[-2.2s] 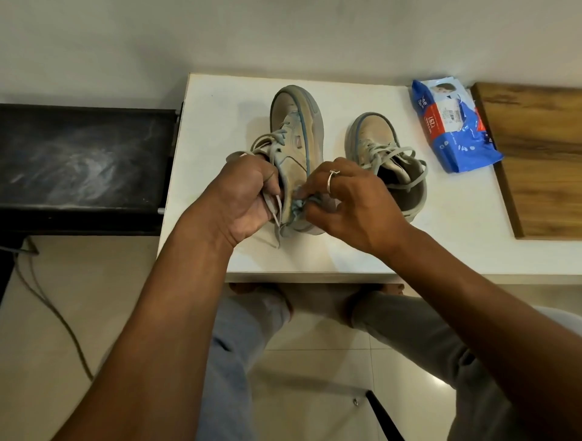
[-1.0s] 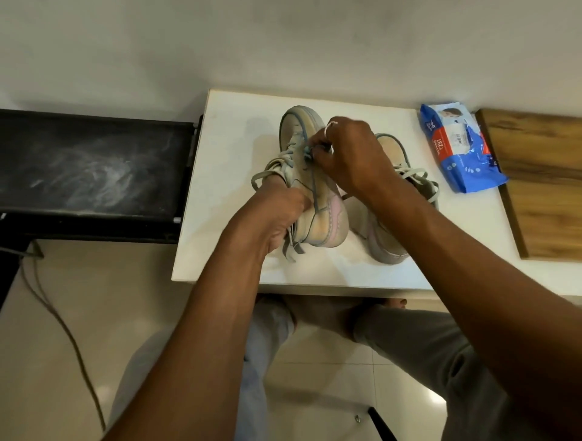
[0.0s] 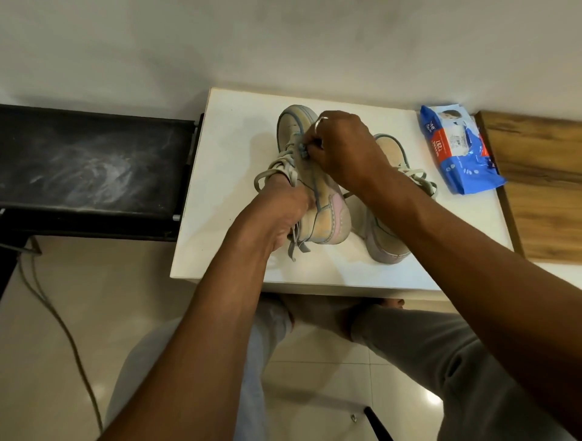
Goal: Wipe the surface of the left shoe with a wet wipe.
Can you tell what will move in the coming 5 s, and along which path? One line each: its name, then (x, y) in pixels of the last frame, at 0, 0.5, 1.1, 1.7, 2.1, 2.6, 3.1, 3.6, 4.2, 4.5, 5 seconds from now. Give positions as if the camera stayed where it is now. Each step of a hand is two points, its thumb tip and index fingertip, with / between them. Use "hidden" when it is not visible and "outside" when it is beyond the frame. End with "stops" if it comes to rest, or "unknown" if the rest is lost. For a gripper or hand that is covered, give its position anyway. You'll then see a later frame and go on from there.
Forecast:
beige sneaker with blue trim: (306, 175) (302, 173) (302, 171) (312, 171) (307, 168) (310, 143) (314, 142) (308, 145) (307, 156) (311, 158) (301, 146)
crumpled blue wet wipe: (304, 149) (305, 183) (308, 202) (336, 210) (341, 186) (330, 167) (349, 141) (330, 156) (339, 155) (342, 155) (319, 180)
left hand: (316, 198)/(312, 178) (307, 204)/(309, 173) (291, 215)/(310, 176) (328, 223)/(315, 191) (315, 230)/(310, 186) (316, 160)/(318, 141) (327, 161)/(329, 143) (306, 147)/(319, 143) (319, 166)/(338, 160) (324, 172)/(344, 164) (297, 153)/(316, 146)
right hand: (315, 147)/(306, 144) (316, 182)/(304, 179) (322, 197)/(308, 196) (343, 213)/(339, 202) (351, 188)/(345, 176) (339, 172)/(340, 160) (359, 148)/(359, 140) (342, 162)/(338, 151) (348, 156)/(350, 156) (352, 155)/(349, 151) (328, 180)/(325, 171)

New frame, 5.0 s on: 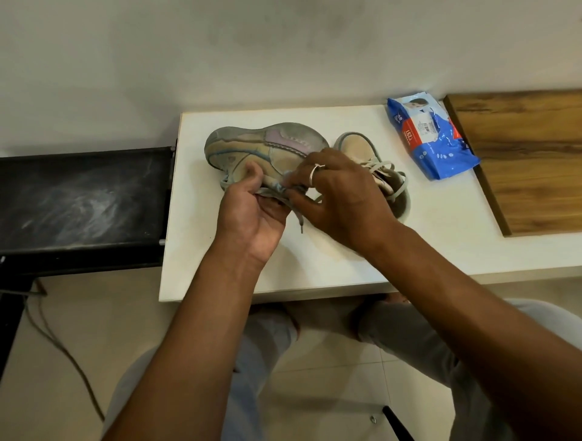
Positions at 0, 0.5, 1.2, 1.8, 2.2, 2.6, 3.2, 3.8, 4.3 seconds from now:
beige sneaker with blue trim: (262, 156) (262, 154) (266, 148) (266, 135) (266, 131) (260, 129) (248, 128) (236, 134) (234, 134)
crumpled blue wet wipe: (282, 187) (289, 178) (299, 146) (296, 152) (282, 146) (270, 153) (272, 145) (260, 132) (249, 143)
left hand: (258, 164)/(278, 155) (251, 161)/(272, 150) (242, 159)/(263, 146) (239, 141)/(260, 139) (264, 152)/(270, 142) (239, 152)/(267, 139) (225, 148)/(247, 136) (212, 154)/(236, 135) (210, 156)/(236, 138)
right hand: (290, 185)/(286, 177) (299, 181)/(294, 170) (314, 151)/(313, 142) (307, 158)/(305, 145) (295, 153)/(295, 139) (291, 157)/(285, 143) (288, 149)/(281, 140) (273, 135)/(271, 130) (264, 146)/(261, 139)

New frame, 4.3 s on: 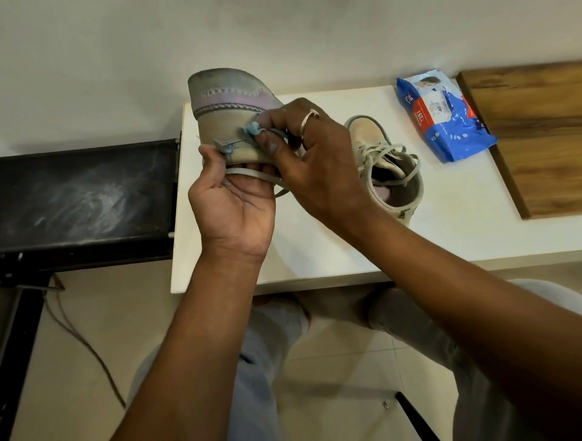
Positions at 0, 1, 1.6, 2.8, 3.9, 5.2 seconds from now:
beige sneaker with blue trim: (236, 121) (234, 125) (228, 130) (232, 123) (252, 105) (270, 107)
crumpled blue wet wipe: (252, 129) (266, 154) (270, 157) (239, 153) (265, 121) (288, 111)
left hand: (212, 144)/(239, 126) (200, 146)/(226, 119) (193, 152)/(217, 126) (213, 151)/(247, 132) (263, 150)/(274, 125) (272, 156)/(279, 128)
right hand: (268, 132)/(264, 125) (285, 149)/(280, 141) (282, 159)/(276, 152) (261, 148)/(254, 138) (273, 134)/(275, 104) (298, 110)/(300, 101)

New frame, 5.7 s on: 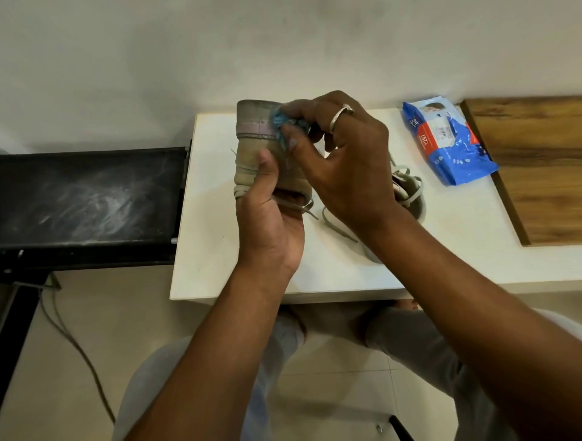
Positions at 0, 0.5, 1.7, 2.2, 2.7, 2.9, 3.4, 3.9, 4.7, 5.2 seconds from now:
beige sneaker with blue trim: (266, 148) (268, 150) (267, 150) (277, 132) (293, 130) (305, 137) (298, 143) (302, 143) (305, 139) (309, 138)
crumpled blue wet wipe: (282, 122) (289, 121) (300, 137) (293, 135) (299, 129) (319, 138) (301, 152) (308, 150) (321, 123) (338, 100)
left hand: (269, 158)/(272, 146) (271, 160)/(274, 148) (263, 159)/(271, 147) (282, 160)/(296, 143) (300, 160)/(312, 141) (320, 166)/(320, 145) (349, 179)/(349, 147) (352, 175)/(345, 153) (343, 156)/(327, 138) (329, 163)/(325, 139)
right hand: (294, 124)/(293, 108) (302, 123)/(302, 116) (309, 126)/(302, 124) (303, 136)/(296, 122) (309, 136)/(302, 120) (331, 129)/(325, 115) (316, 159)/(310, 152) (325, 137)/(320, 129) (340, 124)/(333, 105) (357, 95)/(349, 79)

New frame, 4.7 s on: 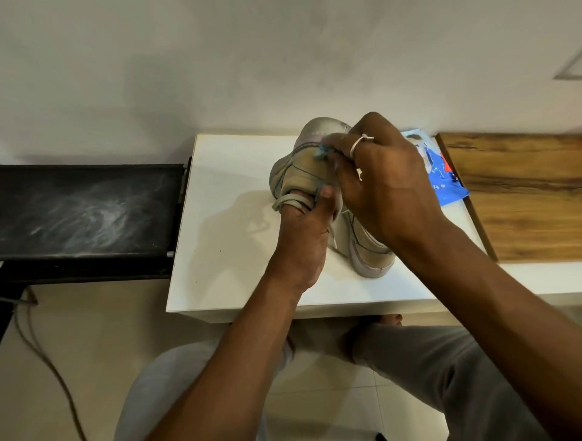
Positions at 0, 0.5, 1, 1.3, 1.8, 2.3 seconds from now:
beige sneaker with blue trim: (307, 164) (310, 162) (295, 150) (295, 152) (275, 149) (238, 158)
crumpled blue wet wipe: (322, 151) (337, 132) (297, 168) (312, 145) (300, 168) (279, 182)
left hand: (342, 180)/(325, 163) (328, 185)/(323, 164) (303, 181)/(306, 159) (303, 174)/(301, 158) (278, 170)/(283, 160) (260, 167)/(251, 163)
right hand: (339, 153)/(332, 136) (354, 129)/(347, 116) (317, 165)/(312, 152) (328, 140)/(320, 128) (317, 169)/(312, 157) (289, 186)/(282, 174)

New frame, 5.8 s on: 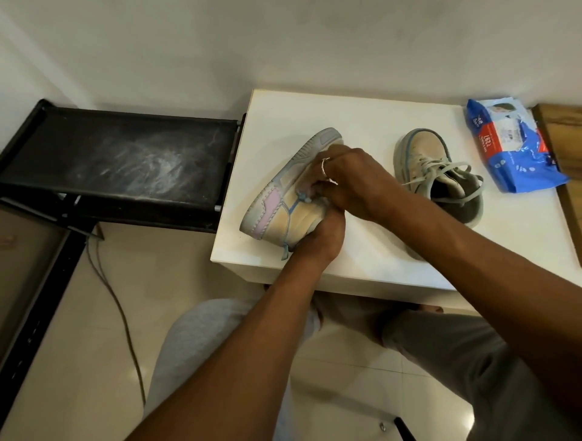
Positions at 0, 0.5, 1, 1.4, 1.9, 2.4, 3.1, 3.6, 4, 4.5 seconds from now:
crumpled blue wet wipe: (303, 195) (323, 193) (321, 199) (313, 152) (303, 166) (298, 188) (293, 209) (295, 205) (291, 215) (307, 183)
right hand: (312, 191)/(298, 188) (330, 187)/(318, 183) (330, 194)/(320, 192) (319, 149)/(313, 147) (313, 159)/(303, 157) (307, 177)/(293, 177) (299, 197)/(298, 196) (300, 193)/(289, 192) (295, 204)/(283, 202) (312, 174)/(301, 170)

